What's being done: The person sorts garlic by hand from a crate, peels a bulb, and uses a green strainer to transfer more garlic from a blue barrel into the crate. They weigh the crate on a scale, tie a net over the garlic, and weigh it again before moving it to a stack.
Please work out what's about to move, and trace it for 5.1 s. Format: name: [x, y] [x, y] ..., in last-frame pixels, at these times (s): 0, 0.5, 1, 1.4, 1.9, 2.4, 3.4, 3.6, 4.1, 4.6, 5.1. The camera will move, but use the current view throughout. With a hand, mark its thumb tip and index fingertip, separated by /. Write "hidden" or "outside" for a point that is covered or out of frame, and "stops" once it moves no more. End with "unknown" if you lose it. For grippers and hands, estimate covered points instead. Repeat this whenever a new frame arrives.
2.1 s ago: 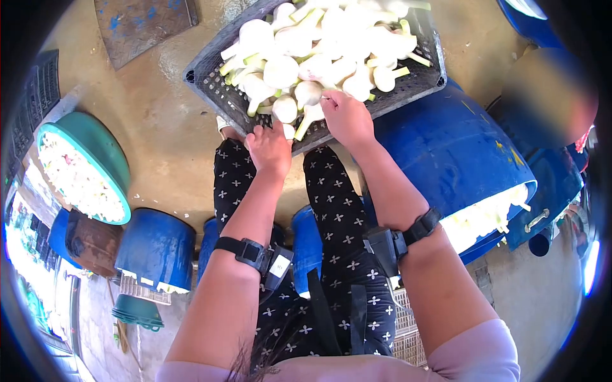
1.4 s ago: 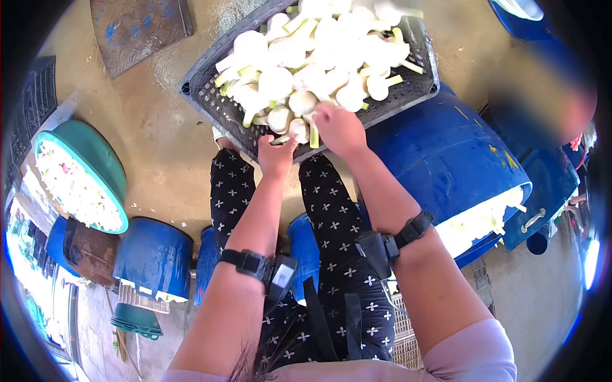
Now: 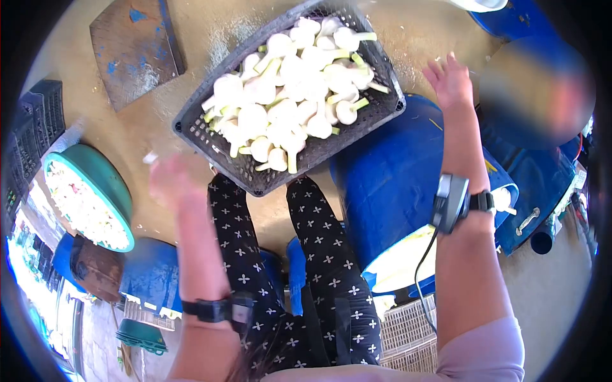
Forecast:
black plastic crate of garlic: [289, 95] [286, 98] [221, 81] [122, 31] [101, 32] stops
left hand: [164, 165]/[168, 159] [214, 146]/[221, 152] [112, 133]/[128, 140] [44, 84]/[58, 88] [38, 85]/[46, 87] [88, 191]/[87, 183] [165, 204]/[158, 177] [440, 267]/[441, 240] [466, 206]/[458, 168] [472, 193]/[457, 177] [472, 202]/[463, 181]
right hand: [434, 51]/[428, 52] [361, 41]/[366, 49] outside outside outside [212, 130]/[223, 132] [386, 275]/[386, 253] [430, 262]/[421, 247] [432, 243]/[416, 235] [438, 216]/[428, 207] [459, 229]/[445, 206]

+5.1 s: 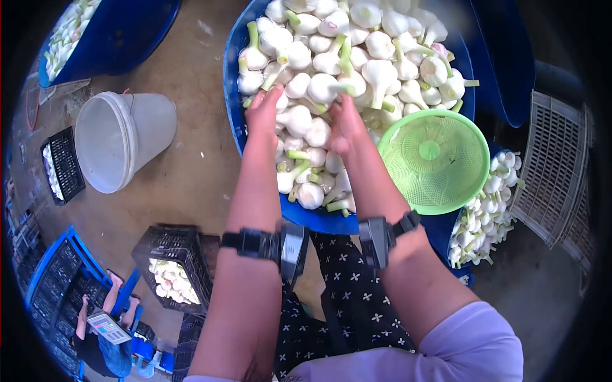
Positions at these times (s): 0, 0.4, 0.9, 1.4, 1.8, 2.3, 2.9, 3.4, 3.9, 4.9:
handful of garlic bulbs: [306, 110] [313, 107] [314, 161] [175, 296] [164, 305] [181, 303] [194, 328] [198, 332] [179, 314] [186, 311]
left hand: [282, 85]/[274, 87] [305, 79]/[279, 80] [294, 167]/[270, 122] [170, 308]/[162, 285] [159, 310]/[161, 304] [176, 308]/[177, 300] [189, 331]/[191, 324] [193, 335]/[195, 328] [172, 318]/[174, 309] [175, 313]/[182, 306]
right hand: [342, 87]/[318, 100] [329, 86]/[312, 96] [327, 168]/[360, 127] [177, 297]/[166, 276] [160, 302]/[152, 291] [167, 291]/[160, 282] [175, 315]/[171, 307] [149, 287]/[137, 280] [179, 283]/[171, 276] [155, 272]/[143, 267]

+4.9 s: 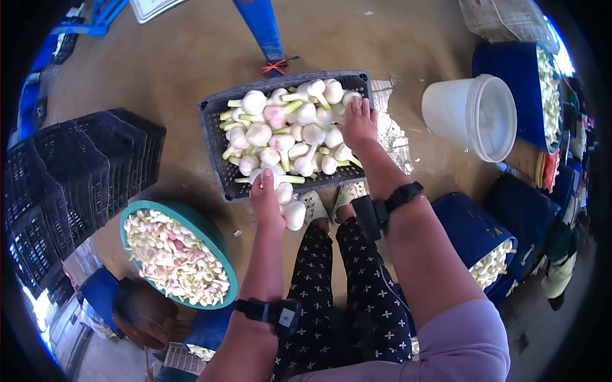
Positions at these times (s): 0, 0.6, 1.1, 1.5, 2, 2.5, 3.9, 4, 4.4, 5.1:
black plastic crate of garlic: [287, 134] [287, 134] [287, 134] [287, 134] [287, 134] [287, 134] [289, 130] [291, 130] [295, 140] [528, 35]
handful of garlic bulbs: [284, 195] [290, 242] [284, 273] [266, 260] [384, 262] hidden hidden hidden hidden hidden
white garlic bulb with green stem: hidden [294, 192] [229, 122] [221, 114] [221, 114] [221, 114] [221, 114] [221, 114] [220, 114] hidden
left hand: [267, 171]/[266, 173] [268, 213]/[275, 204] [257, 251]/[269, 247] [243, 240]/[247, 235] [383, 297]/[386, 277] [381, 275]/[379, 264] [258, 167]/[247, 159] [251, 161]/[236, 151] [220, 151]/[210, 160] outside
right hand: [341, 124]/[348, 100] [292, 190]/[294, 181] [222, 121]/[243, 111] [257, 237]/[260, 227] [400, 239]/[377, 240] [481, 294]/[476, 287] [362, 154]/[371, 140] [363, 139]/[374, 131] [363, 125]/[371, 129] unknown

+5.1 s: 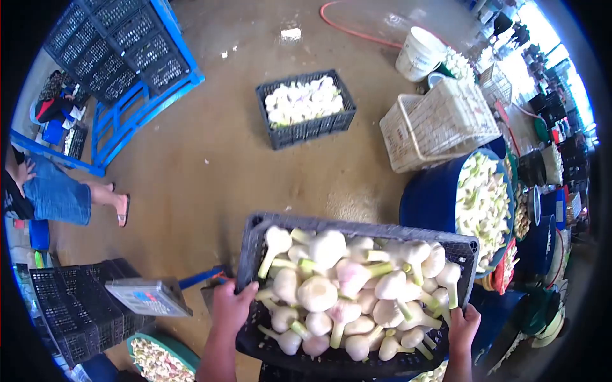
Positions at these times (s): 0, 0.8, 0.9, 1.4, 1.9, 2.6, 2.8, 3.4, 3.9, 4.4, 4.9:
black plastic crate of garlic: [354, 294] [305, 78] [302, 82] [300, 78] [299, 81] [295, 75] [298, 74] [302, 91] [304, 88] stops
white garlic bulb with green stem: [277, 240] [254, 63] [254, 71] [253, 72] [253, 80] stops
left hand: [253, 285]/[249, 290] [249, 77]/[244, 89] [252, 81]/[248, 92] [251, 84]/[247, 93] [252, 81]/[247, 91] [252, 79]/[247, 89] [253, 78]/[248, 88] [255, 94]/[250, 100] [261, 111]/[255, 109] [261, 109]/[250, 109] [259, 107]/[250, 106]
right hand: [455, 308]/[455, 317] [361, 57]/[367, 63] [354, 58]/[360, 64] [345, 54]/[351, 56] [285, 87]/[284, 85] [301, 93]/[302, 95] [303, 87]/[302, 88] [357, 76]/[357, 75] [364, 76]/[363, 76] [358, 75]/[363, 79] [374, 88]/[370, 90]

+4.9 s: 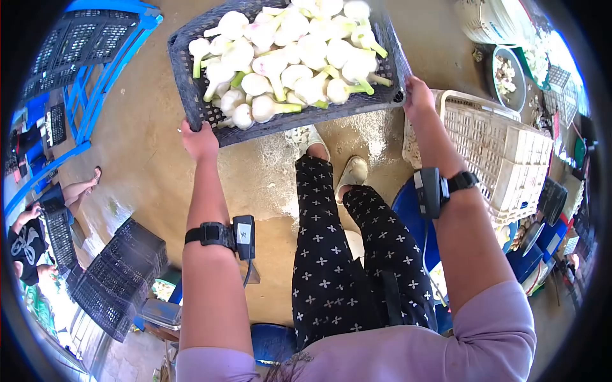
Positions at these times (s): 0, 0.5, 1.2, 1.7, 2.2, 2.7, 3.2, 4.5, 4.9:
left hand: [205, 122]/[194, 118] [273, 93]/[269, 92] [289, 98]/[280, 97] [246, 100]/[246, 108] [267, 104]/[263, 107] [278, 99]/[275, 104] [304, 108]/[298, 103] [195, 155]/[206, 154] [216, 144]/[221, 140]
right hand: [410, 75]/[403, 75] [300, 96]/[301, 77] [311, 78]/[323, 59] [300, 98]/[307, 80] [297, 84]/[297, 83] [306, 80]/[306, 82] [361, 83]/[361, 76] [412, 56]/[409, 55] [395, 63]/[381, 62]

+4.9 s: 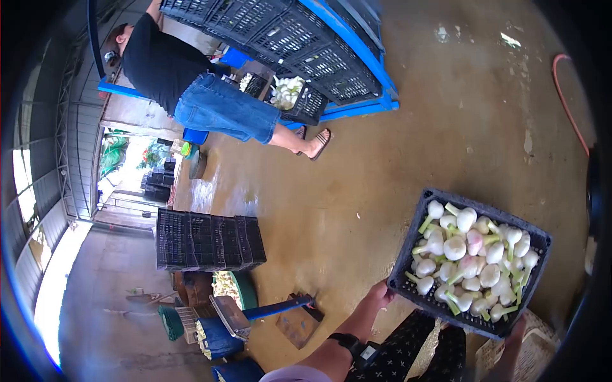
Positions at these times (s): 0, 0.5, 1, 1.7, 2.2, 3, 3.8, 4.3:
purple mesh net: hidden hidden [479, 293] [467, 282] [469, 271] [481, 274] [482, 297] [482, 297]
left hand: [391, 277]/[396, 278] [375, 271]/[374, 280] [427, 253]/[427, 249] [430, 181]/[423, 191] [422, 164]/[420, 161] [432, 291]/[437, 280] unknown
right hand: [519, 308]/[514, 301] [519, 313]/[517, 306] [529, 299]/[528, 304] [550, 237]/[542, 249] [558, 221]/[555, 223] [551, 321]/[544, 323] outside/[424, 379] [387, 314]/[379, 310]

